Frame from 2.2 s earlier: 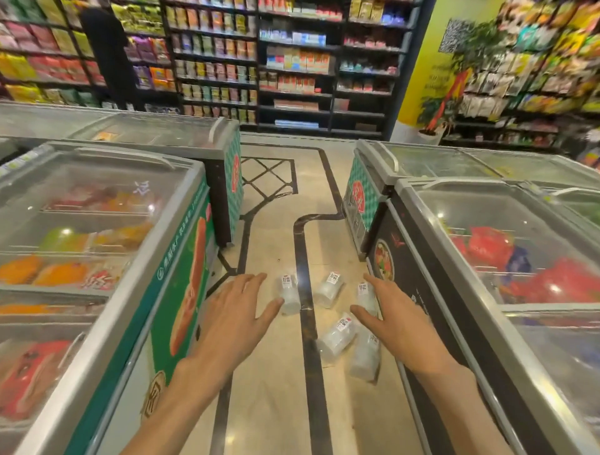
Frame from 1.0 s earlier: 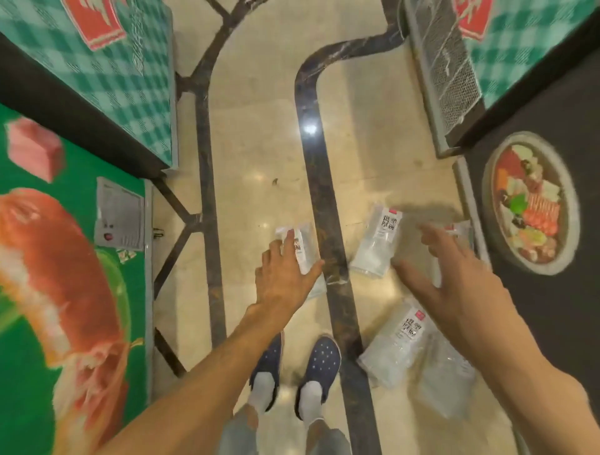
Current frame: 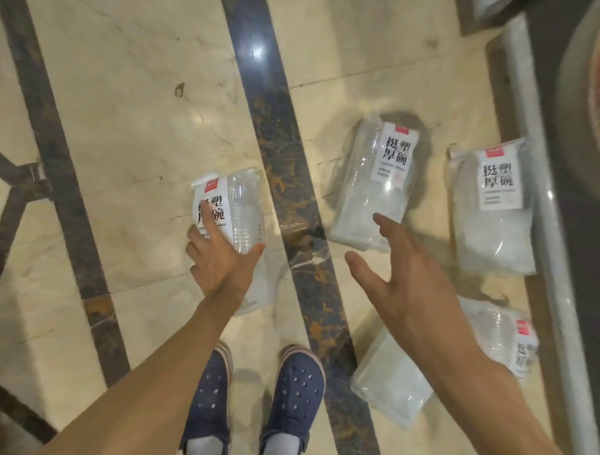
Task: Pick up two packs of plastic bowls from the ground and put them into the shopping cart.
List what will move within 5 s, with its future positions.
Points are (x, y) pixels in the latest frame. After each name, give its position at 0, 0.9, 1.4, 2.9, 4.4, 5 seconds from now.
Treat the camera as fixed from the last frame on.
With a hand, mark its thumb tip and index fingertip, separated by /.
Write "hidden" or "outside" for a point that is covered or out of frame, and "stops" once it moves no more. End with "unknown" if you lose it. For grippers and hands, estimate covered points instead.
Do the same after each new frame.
clear pack of plastic bowls: (234, 240) (215, 258) (230, 243) hidden hidden hidden
clear pack of plastic bowls: (375, 184) (378, 182) (425, 207) hidden hidden hidden
left hand: (264, 245)/(204, 205) (247, 267)/(194, 216) (276, 258)/(203, 168) unknown
right hand: (352, 253)/(377, 213) (349, 183)/(413, 152) (404, 205)/(508, 147) unknown

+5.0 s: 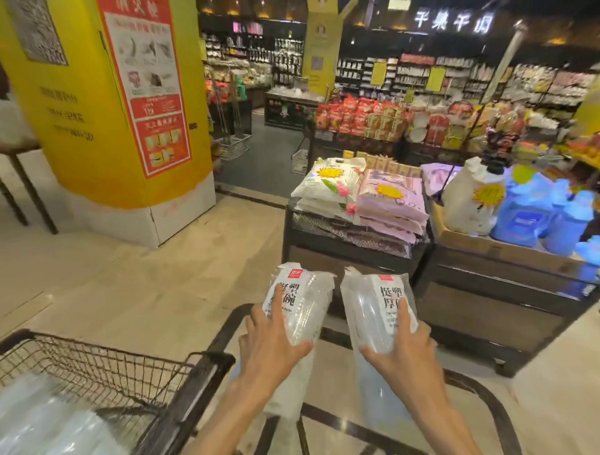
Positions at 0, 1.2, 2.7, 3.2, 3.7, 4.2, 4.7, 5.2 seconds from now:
clear pack of plastic bowls: (290, 340) (79, 286) outside outside outside outside outside outside
clear pack of plastic bowls: (384, 347) (115, 222) (6, 426) outside (24, 453) (28, 449) outside (24, 451)
left hand: (314, 338)/(273, 281) (88, 260)/(11, 276) outside outside outside outside outside outside
right hand: (358, 341)/(408, 296) (111, 230)/(87, 197) (24, 433)/outside outside outside (59, 452)/outside outside outside

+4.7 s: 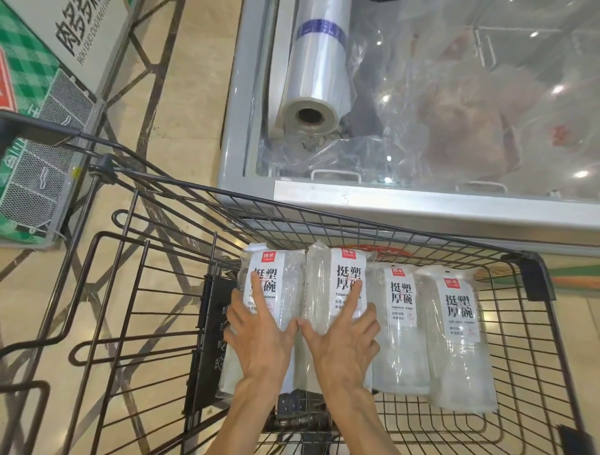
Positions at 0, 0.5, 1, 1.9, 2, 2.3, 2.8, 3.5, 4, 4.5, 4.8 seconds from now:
clear pack of plastic bowls: (335, 319) (339, 335) (339, 335) hidden hidden hidden hidden hidden hidden hidden hidden
left hand: (300, 320)/(248, 275) (275, 318)/(234, 264) unknown
right hand: (298, 315)/(365, 283) (331, 325)/(371, 272) unknown

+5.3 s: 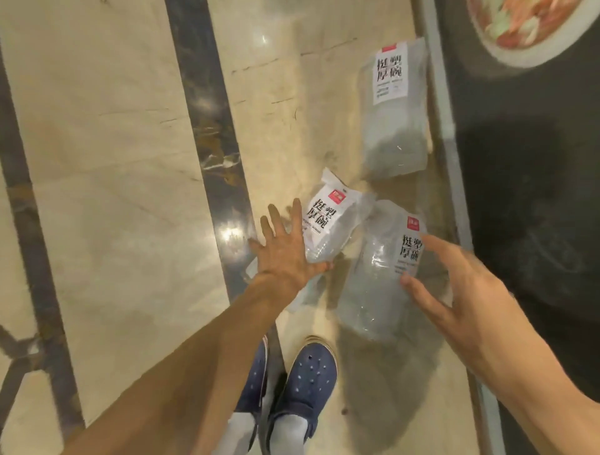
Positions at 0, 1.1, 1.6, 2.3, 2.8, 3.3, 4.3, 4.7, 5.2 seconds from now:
clear pack of plastic bowls: (307, 239) (282, 255) (286, 241) hidden hidden hidden hidden hidden hidden
left hand: (332, 265)/(294, 199) (300, 273)/(265, 215) (313, 259)/(274, 190) unknown
right hand: (405, 277)/(415, 232) (348, 269)/(414, 257) (369, 269)/(438, 245) unknown

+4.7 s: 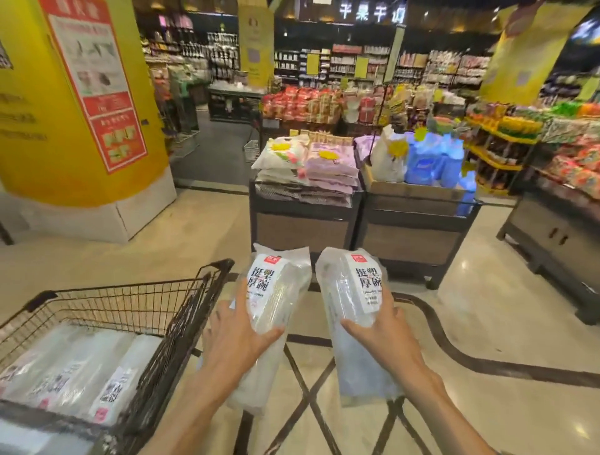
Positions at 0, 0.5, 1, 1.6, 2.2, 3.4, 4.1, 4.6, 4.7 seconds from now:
clear pack of plastic bowls: (263, 326) (255, 223) (199, 196) (113, 211) (51, 262) (50, 353) (57, 355) stops
clear pack of plastic bowls: (358, 325) (312, 202) (239, 161) (127, 176) (15, 242) (3, 327) (6, 334) (6, 343) (6, 344)
left hand: (287, 324)/(241, 269) (271, 205)/(239, 177) (209, 171)/(177, 163) (116, 189)/(74, 197) (39, 260)/(17, 288) (21, 344)/(34, 368) (27, 346)/(40, 366) (29, 351)/(40, 368) (29, 352)/(40, 369)
right hand: (340, 319)/(380, 279) (300, 200)/(322, 179) (231, 160)/(239, 145) (125, 179)/(110, 163) (21, 243)/outside (22, 329)/outside (24, 338)/outside (23, 350)/outside (24, 351)/outside

